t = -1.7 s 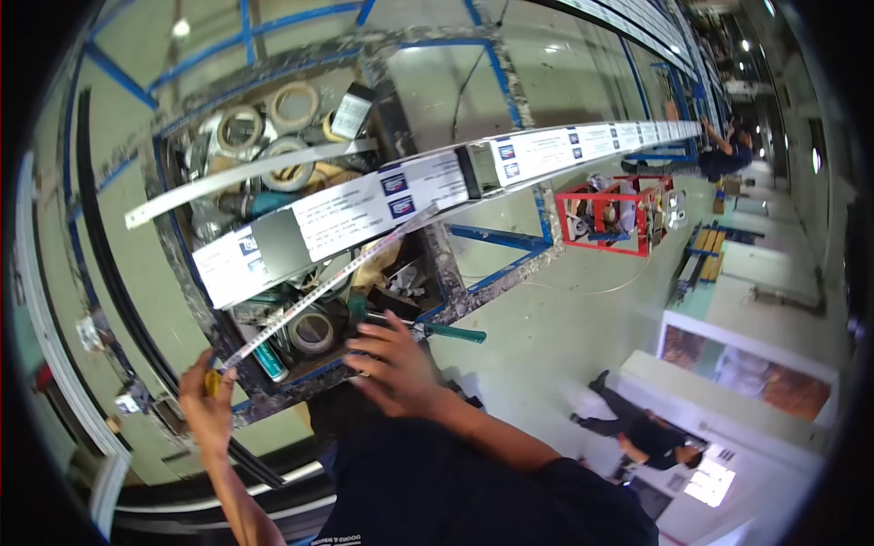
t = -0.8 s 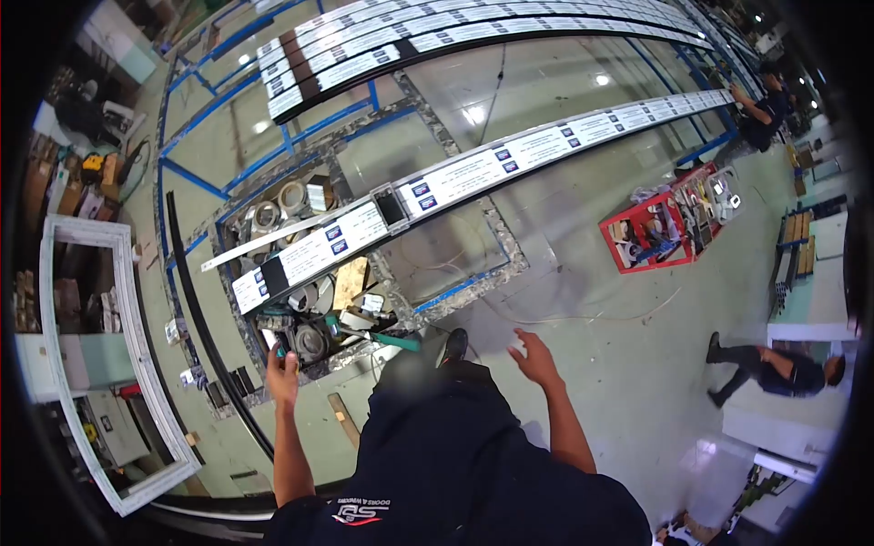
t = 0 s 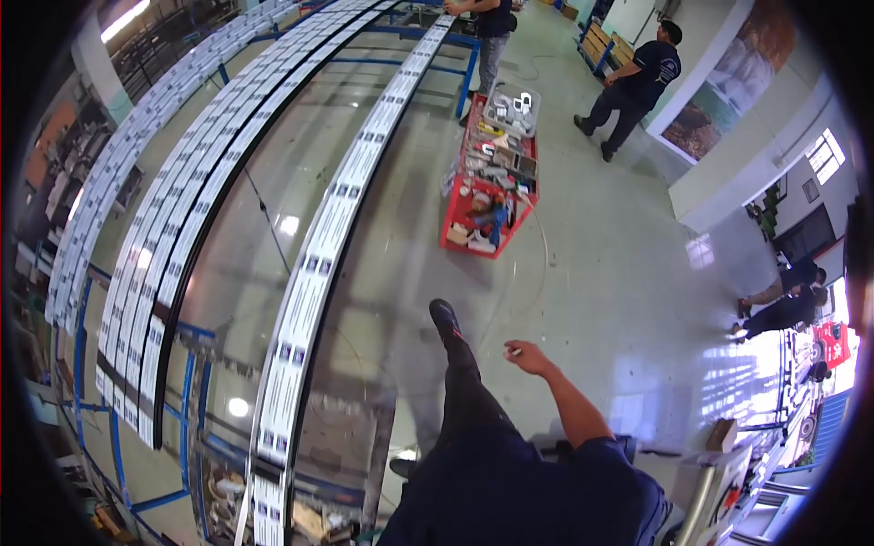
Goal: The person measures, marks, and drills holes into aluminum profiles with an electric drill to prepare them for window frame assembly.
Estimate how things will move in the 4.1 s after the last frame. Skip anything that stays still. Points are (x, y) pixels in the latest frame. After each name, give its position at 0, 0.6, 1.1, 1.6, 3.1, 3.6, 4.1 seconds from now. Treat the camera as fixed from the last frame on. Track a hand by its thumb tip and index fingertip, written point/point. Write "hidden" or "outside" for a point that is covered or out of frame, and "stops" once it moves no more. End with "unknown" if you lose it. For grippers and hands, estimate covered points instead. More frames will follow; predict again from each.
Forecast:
short aluminum profile offcut: hidden (499, 100) (505, 120) (362, 226) hidden hidden (406, 342)
left hand: (334, 511)/(321, 512) (336, 311)/(326, 323) (368, 360)/(362, 374) (368, 17)/outside unknown
right hand: (504, 355)/(504, 345) (490, 108)/(498, 105) (501, 123)/(505, 122) (376, 221)/(366, 223) (395, 372)/(402, 373) (431, 357)/(439, 360) (412, 350)/(418, 351)

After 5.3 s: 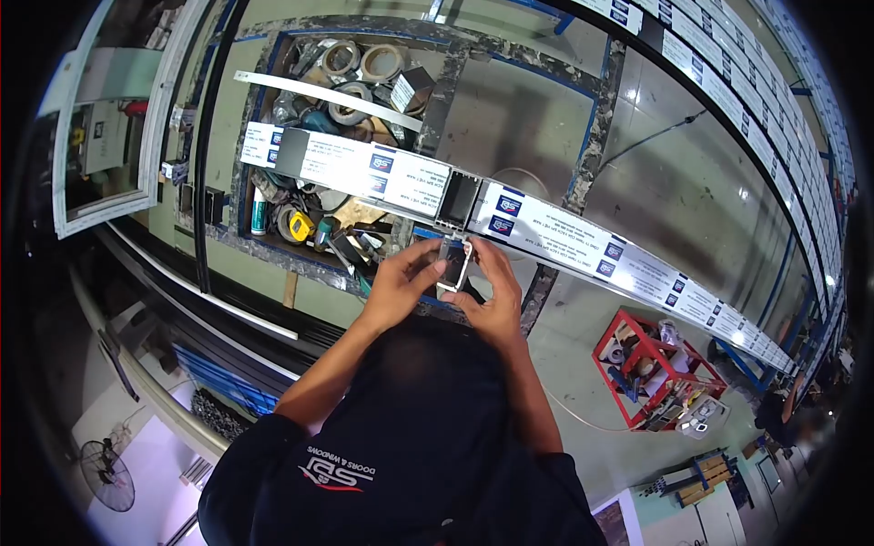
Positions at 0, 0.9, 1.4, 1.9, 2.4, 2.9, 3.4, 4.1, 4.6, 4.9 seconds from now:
short aluminum profile offcut: (453, 263) (461, 198) stops
left hand: (441, 267)/(442, 243) (446, 206)/(442, 195) (449, 208)/(443, 197) (447, 207)/(443, 200) (450, 209)/(441, 206) (448, 208)/(443, 199) (449, 206)/(445, 197) (447, 211)/(441, 205) stops
right hand: (443, 295)/(476, 237) (451, 234)/(484, 179) (466, 227)/(484, 196) (469, 220)/(480, 199) (468, 209)/(477, 198) stops

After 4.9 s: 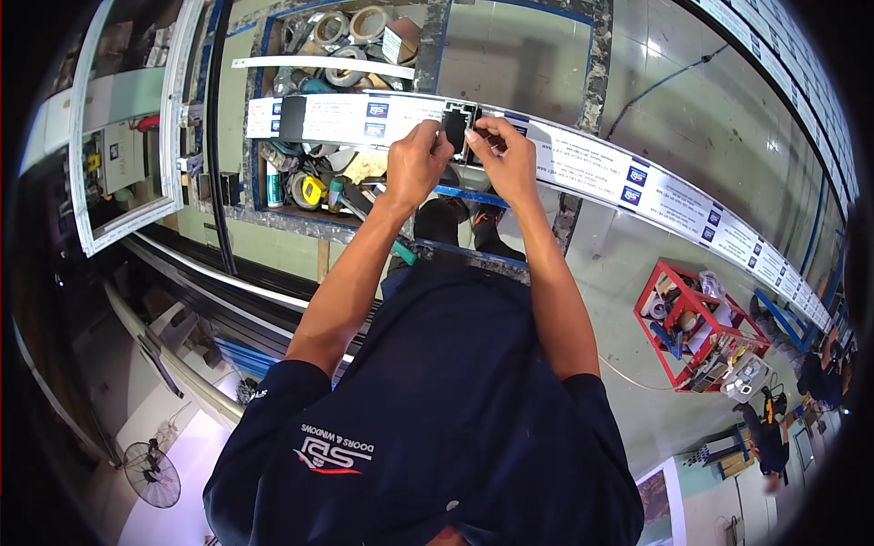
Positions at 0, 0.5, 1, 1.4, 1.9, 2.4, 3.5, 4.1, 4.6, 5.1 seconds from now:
left hand: (444, 142)/(437, 137) (444, 137)/(436, 131) (444, 137)/(439, 131) (444, 137)/(437, 129) (444, 142)/(437, 137) (447, 139)/(437, 135) (444, 138)/(439, 107) stops

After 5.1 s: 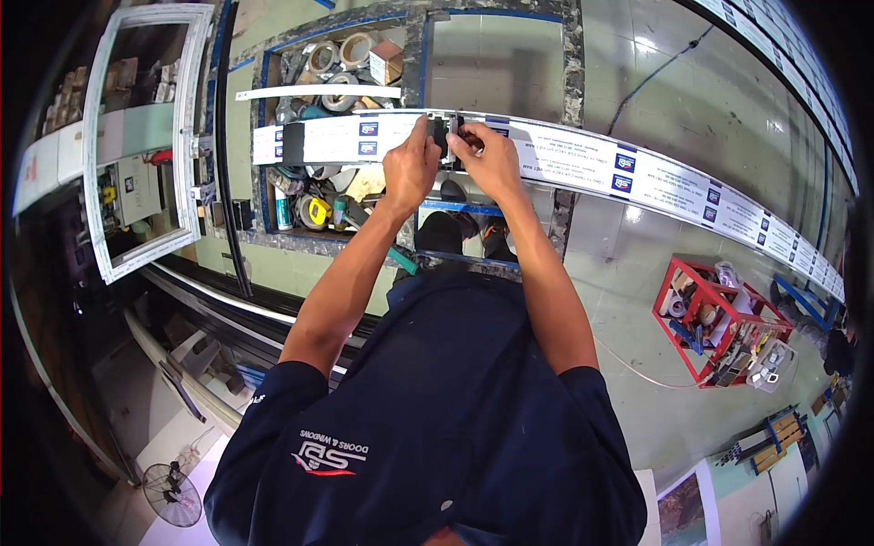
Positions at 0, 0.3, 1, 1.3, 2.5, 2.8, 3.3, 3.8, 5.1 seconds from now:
left hand: (431, 141)/(425, 116) (425, 144)/(419, 118) (433, 146)/(424, 117) (433, 145)/(424, 118) (433, 126)/(426, 131) (435, 126)/(423, 131) (406, 157)/(412, 139) (422, 152)/(431, 130) (422, 148)/(426, 136)
right hand: (448, 141)/(462, 134) (445, 145)/(462, 131) (447, 142)/(463, 131) (445, 140)/(464, 130) (447, 122)/(464, 135) (448, 122)/(464, 136) (431, 181)/(435, 152) (439, 176)/(435, 157) (457, 150)/(457, 135)

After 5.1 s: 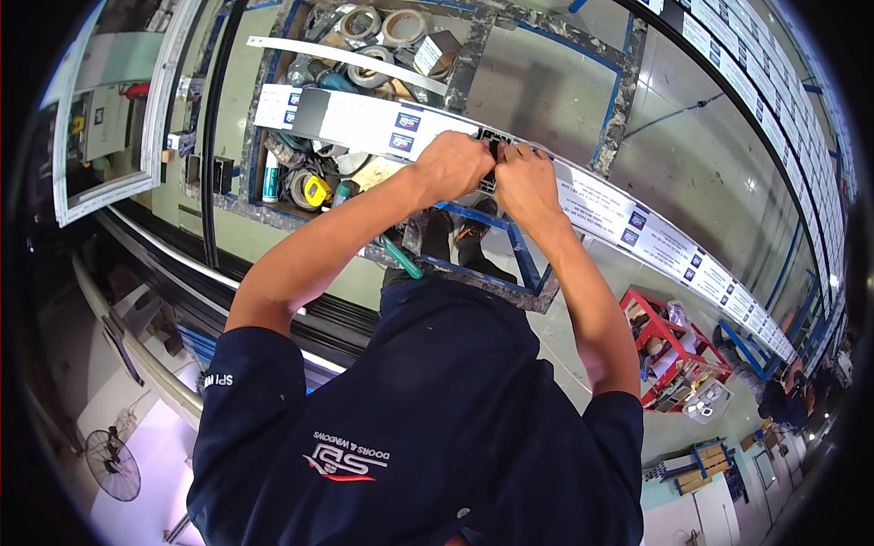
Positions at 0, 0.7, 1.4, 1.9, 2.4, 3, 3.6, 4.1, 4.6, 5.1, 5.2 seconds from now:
small metal hex key set: hidden (386, 211) (389, 203) (452, 139) (474, 136) (500, 139) (530, 142) (476, 113) (478, 142) (503, 137) (503, 137)
left hand: (472, 164)/(476, 152) (382, 213)/(384, 209) (394, 215)/(397, 212) (468, 144)/(456, 136) (473, 146)/(474, 132) (492, 144)/(495, 134) (525, 150)/(509, 136) (501, 137)/(493, 123) (487, 148)/(489, 133) stops
right hand: (504, 175)/(506, 159) (466, 192)/(476, 172) (471, 191)/(477, 178) (472, 192)/(478, 180) (482, 194)/(482, 182) (486, 191)/(484, 183) (487, 192)/(486, 184) (478, 200)/(481, 182) (478, 200)/(480, 182) (485, 192)/(483, 183) (484, 194)/(482, 184)

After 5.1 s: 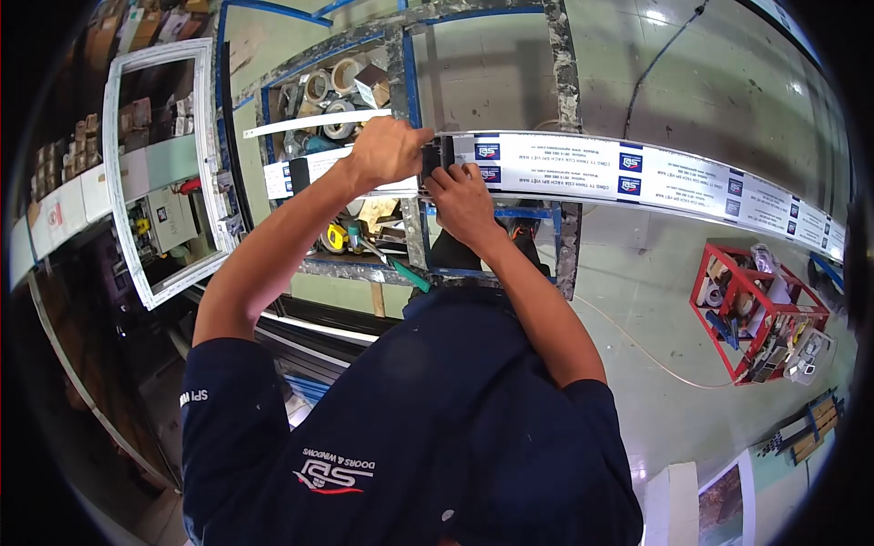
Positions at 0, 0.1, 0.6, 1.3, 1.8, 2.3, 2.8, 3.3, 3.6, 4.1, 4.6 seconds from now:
yellow tape measure: (335, 238) (335, 238) (335, 238) (335, 238) (331, 237) (328, 243) (340, 273) (260, 244) (231, 217) (234, 181) (230, 191)
short aluminum profile offcut: (437, 158) (436, 158) (436, 157) (428, 165) (402, 238) (369, 269) hidden hidden hidden hidden hidden
small metal hex key set: (426, 139) (426, 139) (393, 205) (365, 268) hidden hidden hidden hidden hidden hidden hidden
left hand: (414, 152)/(417, 141) (411, 151)/(417, 142) (412, 149)/(429, 136) (359, 264)/(360, 259) (350, 240)/(343, 218) (328, 258)/(322, 231) (327, 289)/(335, 245) (271, 249)/(281, 243) (243, 214)/(250, 214) (245, 181)/(249, 178) (244, 189)/(247, 191)
right hand: (439, 196)/(434, 188) (439, 197)/(434, 189) (439, 196)/(431, 183) (429, 198)/(429, 181) (398, 242)/(399, 220) (368, 272)/(370, 255) (343, 263)/(349, 258) (406, 193)/(420, 192) (377, 170)/(395, 156) (350, 182)/(361, 155) (339, 186)/(352, 160)

